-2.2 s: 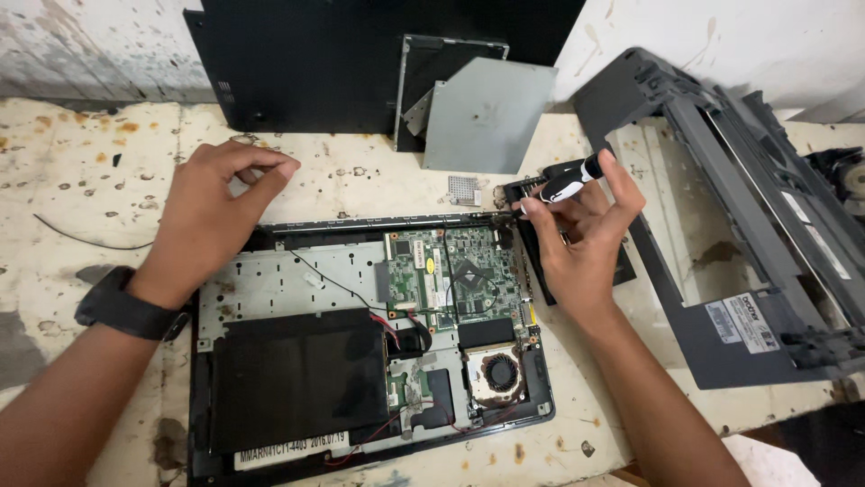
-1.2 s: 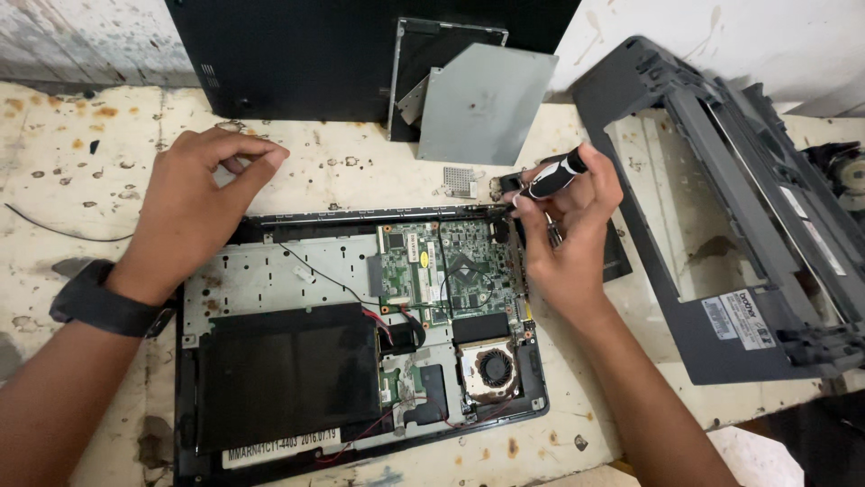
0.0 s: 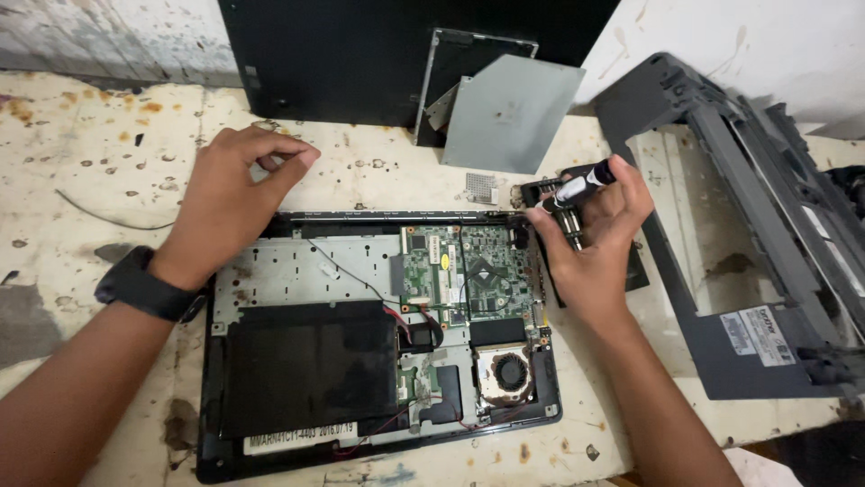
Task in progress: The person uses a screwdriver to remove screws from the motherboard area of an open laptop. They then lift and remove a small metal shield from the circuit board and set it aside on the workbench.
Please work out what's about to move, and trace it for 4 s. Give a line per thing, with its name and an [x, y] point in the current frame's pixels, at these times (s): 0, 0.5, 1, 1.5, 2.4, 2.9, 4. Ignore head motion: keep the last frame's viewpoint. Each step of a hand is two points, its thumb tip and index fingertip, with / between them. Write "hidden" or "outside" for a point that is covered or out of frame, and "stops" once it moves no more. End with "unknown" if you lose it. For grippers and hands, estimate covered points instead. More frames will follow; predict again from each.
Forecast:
black and white screwdriver: [576, 188] [578, 187] [577, 188] [583, 187] [584, 183] [582, 184] [581, 342]
left hand: [314, 159]/[314, 156] [314, 157]/[314, 160] [314, 156]/[314, 160] [314, 157]/[316, 157] [313, 158]/[314, 155] [313, 159]/[315, 158] [452, 328]/[476, 326]
right hand: [537, 212]/[616, 165] [550, 210]/[614, 158] [539, 212]/[619, 158] [533, 209]/[621, 161] [545, 204]/[627, 151] [548, 206]/[623, 151] [521, 333]/[649, 362]

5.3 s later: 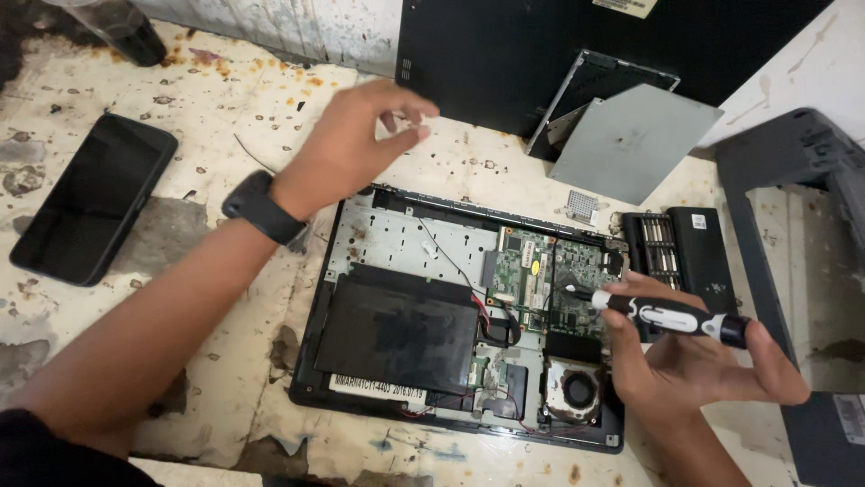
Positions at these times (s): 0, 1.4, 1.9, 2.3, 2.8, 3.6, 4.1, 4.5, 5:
black and white screwdriver: [662, 315] [742, 419] [606, 315] [589, 303] [590, 292] [610, 293] [720, 287] [694, 275] [705, 263]
thin black antenna wire: [449, 258] [449, 258] [449, 258] [449, 258] [449, 258] [449, 258] [379, 208] [311, 160] [334, 267]
left hand: [425, 131]/[438, 114] [509, 324]/[534, 295] [515, 336]/[536, 301] [516, 337]/[534, 304] [514, 335]/[531, 305] [512, 331]/[527, 304] [488, 210]/[514, 215] [300, 225]/[293, 209] [299, 377]/[304, 343]
right hand: [616, 307]/[733, 338] [695, 404]/[829, 452] [565, 355]/[562, 333] [555, 344]/[557, 332] [550, 343]/[557, 333] [565, 356]/[562, 340] [609, 322]/[606, 279] [629, 315]/[621, 284] [645, 291]/[650, 259]

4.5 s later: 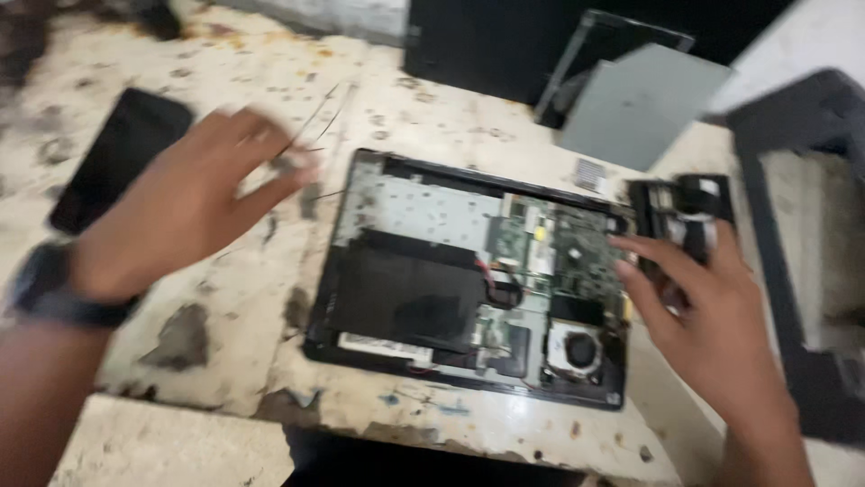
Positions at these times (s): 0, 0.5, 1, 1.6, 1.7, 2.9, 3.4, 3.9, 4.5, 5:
black and white screwdriver: [695, 233] [708, 223] [693, 233] [709, 232] [710, 230] [704, 224] [657, 262] [555, 251] [545, 258] [543, 256]
thin black antenna wire: [314, 119] [350, 245] [387, 371] stops
left hand: [305, 183]/[299, 169] [304, 322]/[309, 294] [502, 276]/[511, 222] [505, 256]/[499, 218] [504, 251]/[502, 217] [487, 239]/[513, 220] [495, 259]/[512, 239] [480, 260]/[517, 230] stops
right hand: [629, 274]/[622, 246] [646, 253]/[653, 221] [622, 263]/[647, 254] [619, 265]/[641, 251] [621, 265]/[641, 249] [625, 256]/[635, 247] [582, 279]/[591, 260] [513, 275]/[525, 266] [511, 278]/[520, 258] [511, 279]/[519, 265]

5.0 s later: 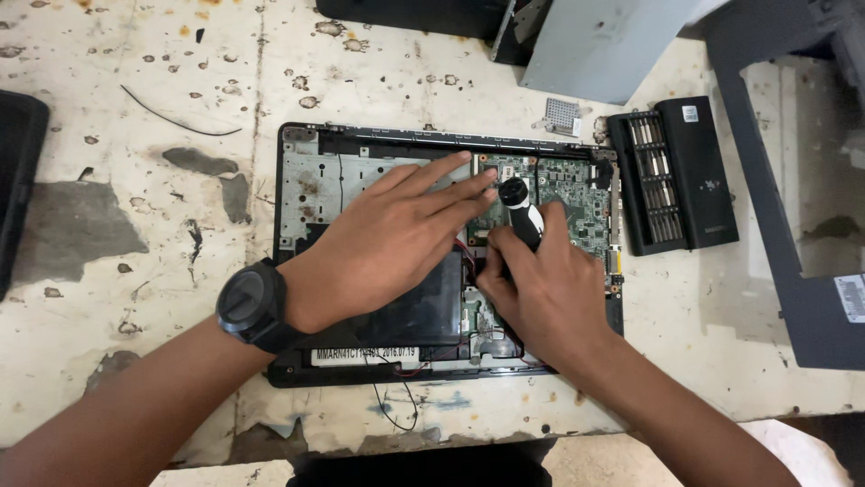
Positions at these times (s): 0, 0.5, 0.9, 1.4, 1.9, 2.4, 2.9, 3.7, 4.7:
black and white screwdriver: [524, 221] [523, 221] [524, 222] [533, 245] [557, 241] [522, 226] [463, 174] outside outside
flat black laptop battery: [408, 310] [408, 310] [408, 310] [408, 310] [408, 310] [374, 293] [377, 290] [642, 61] [592, 51]
left hand: [453, 241]/[491, 197] [453, 240]/[490, 197] [452, 240]/[490, 196] [457, 237]/[493, 198] [422, 216]/[424, 203] [344, 241]/[336, 236] [340, 243]/[336, 234] [347, 227]/[345, 228] [349, 236]/[359, 236]
right hand: [492, 252]/[500, 235] [495, 252]/[498, 237] [494, 250]/[496, 237] [480, 255]/[486, 247] [486, 253]/[492, 247] [454, 268]/[454, 261] [416, 249]/[431, 233] [736, 28]/[760, 12] [660, 23]/[685, 1]

